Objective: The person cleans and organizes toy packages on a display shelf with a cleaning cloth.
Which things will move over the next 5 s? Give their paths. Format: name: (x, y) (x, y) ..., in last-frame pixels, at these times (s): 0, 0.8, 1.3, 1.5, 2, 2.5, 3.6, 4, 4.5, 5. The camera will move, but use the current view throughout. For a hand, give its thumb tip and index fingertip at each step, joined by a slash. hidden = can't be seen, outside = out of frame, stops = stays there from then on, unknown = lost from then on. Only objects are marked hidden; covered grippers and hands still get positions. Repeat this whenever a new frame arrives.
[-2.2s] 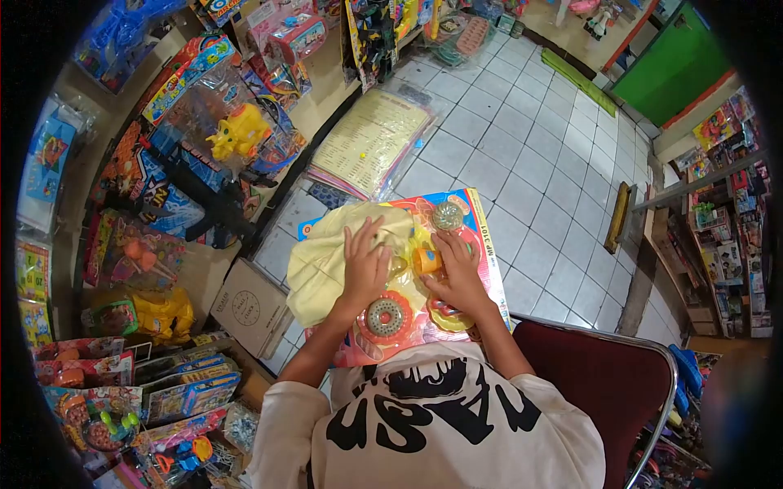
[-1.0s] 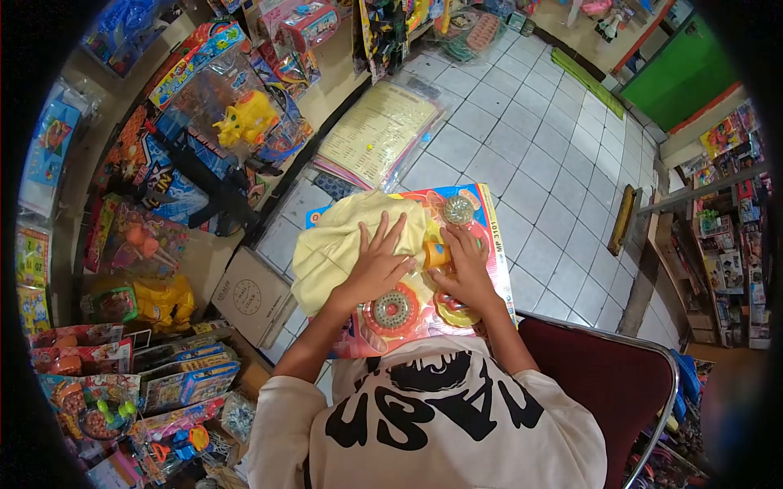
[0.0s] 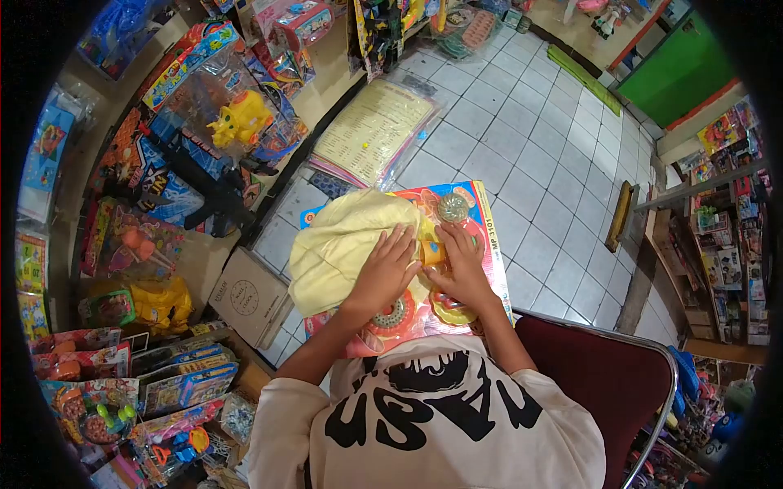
left hand: (417, 265)/(415, 242) (406, 246)/(406, 236) (411, 264)/(415, 254) (412, 264)/(413, 246) (407, 250)/(401, 240) (411, 270)/(414, 256) (410, 257)/(412, 246) (412, 261)/(415, 246) (351, 222)/(361, 221) (391, 269)/(401, 248)

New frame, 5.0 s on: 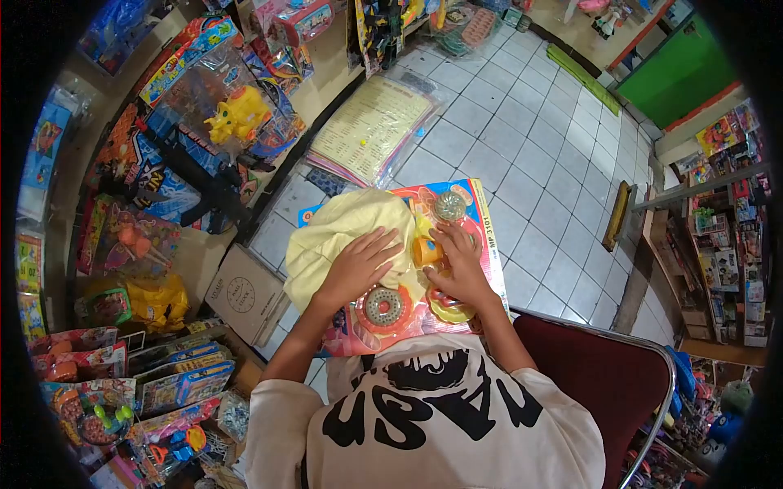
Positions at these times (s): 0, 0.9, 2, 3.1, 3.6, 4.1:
left hand: (389, 267)/(400, 246) (403, 278)/(414, 270) (409, 255)/(404, 249) (392, 274)/(405, 253) (380, 256)/(392, 232) (353, 278)/(356, 245)

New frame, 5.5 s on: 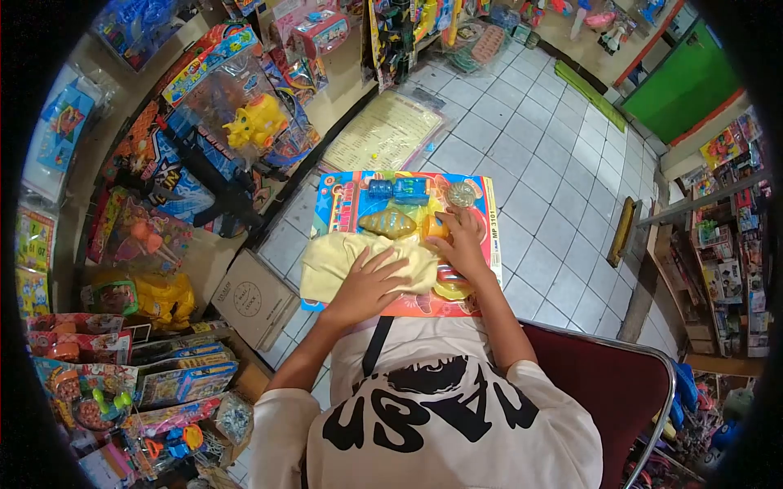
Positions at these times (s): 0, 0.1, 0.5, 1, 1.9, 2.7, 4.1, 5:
left hand: (400, 294)/(408, 281) (381, 305)/(391, 298) (404, 262)/(409, 241) (374, 317)/(379, 310) (377, 304)/(376, 282) (418, 300)/(422, 287) (437, 306)/(439, 274) (397, 269)/(398, 261)
right hand: (428, 242)/(439, 216) (430, 241)/(439, 215) (441, 231)/(440, 215) (444, 231)/(443, 218) (442, 233)/(442, 218) (461, 220)/(443, 215) stops

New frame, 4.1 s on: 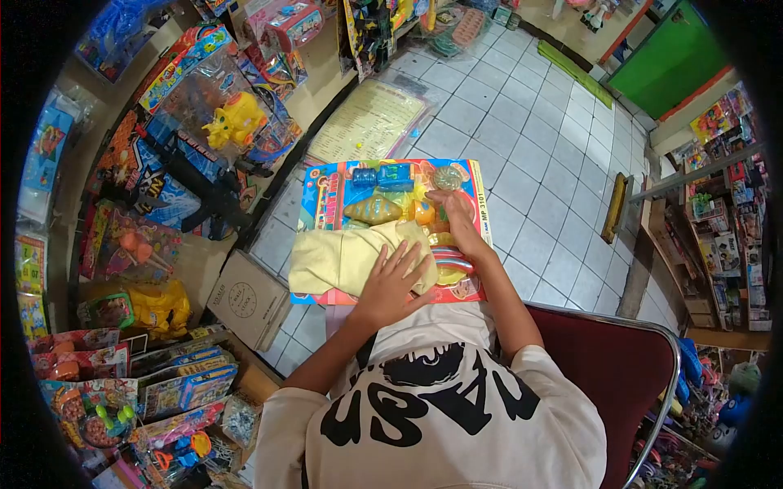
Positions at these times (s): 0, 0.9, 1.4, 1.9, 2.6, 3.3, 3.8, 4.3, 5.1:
pale yellow cleaning cloth: (358, 256) (346, 259) (361, 260) (352, 261) (351, 257) (355, 256) (348, 256) (378, 252) (366, 254)
left hand: (430, 292)/(429, 259) (385, 257)/(386, 249) (428, 287)/(422, 265) (404, 279)/(408, 265) (398, 279)/(400, 267) (422, 267)/(423, 245) (412, 255)/(405, 237) (439, 270)/(436, 233) (397, 235)/(395, 223)
right hand: (448, 198)/(429, 195) (446, 200)/(427, 199) (448, 201)/(430, 199) (441, 207)/(429, 201) (450, 257)/(450, 233) (487, 253)/(479, 221) (472, 253)/(468, 226) (509, 248)/(499, 223) (502, 246)/(488, 224)

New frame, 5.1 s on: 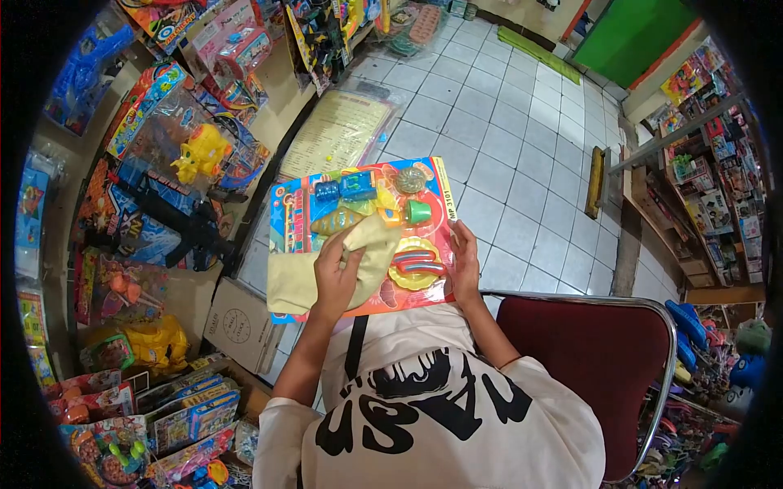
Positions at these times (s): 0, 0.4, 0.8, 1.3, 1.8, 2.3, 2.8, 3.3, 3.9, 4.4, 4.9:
pale yellow cleaning cloth: (333, 269) (366, 261) (360, 259) (331, 256) (349, 260) (315, 273) (346, 259) (309, 265) (319, 258) (315, 265) (316, 268)
left hand: (361, 246)/(358, 234) (448, 279)/(447, 257) (435, 289)/(443, 274) (387, 271)/(391, 252) (435, 264)/(438, 250) (384, 257)/(378, 259) (427, 258)/(429, 239) (329, 256)/(330, 252) (383, 261)/(382, 233) (384, 256)/(387, 245) (382, 254)/(384, 247)
right hand: (471, 241)/(457, 220) (489, 256)/(475, 223) (486, 255)/(476, 225) (485, 251)/(475, 222) (484, 249)/(474, 223) unknown

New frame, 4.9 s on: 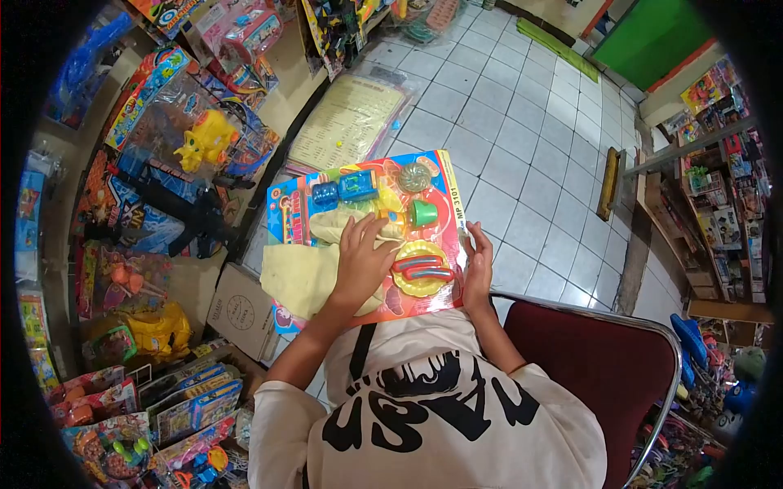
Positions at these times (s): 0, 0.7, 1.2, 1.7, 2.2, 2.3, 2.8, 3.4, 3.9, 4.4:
pale yellow cleaning cloth: (324, 267) (324, 263) (327, 256) (328, 257) (319, 262) (321, 261) (323, 259) (324, 263) (322, 267) (270, 267)
left hand: (394, 255)/(397, 247) (391, 251)/(391, 249) (400, 236)/(398, 232) (400, 231)/(402, 224) (381, 250)/(379, 236) (391, 252)/(388, 240) (401, 238)/(398, 231) (393, 234)/(394, 231) (337, 267)/(343, 253) (214, 283)/(217, 271)

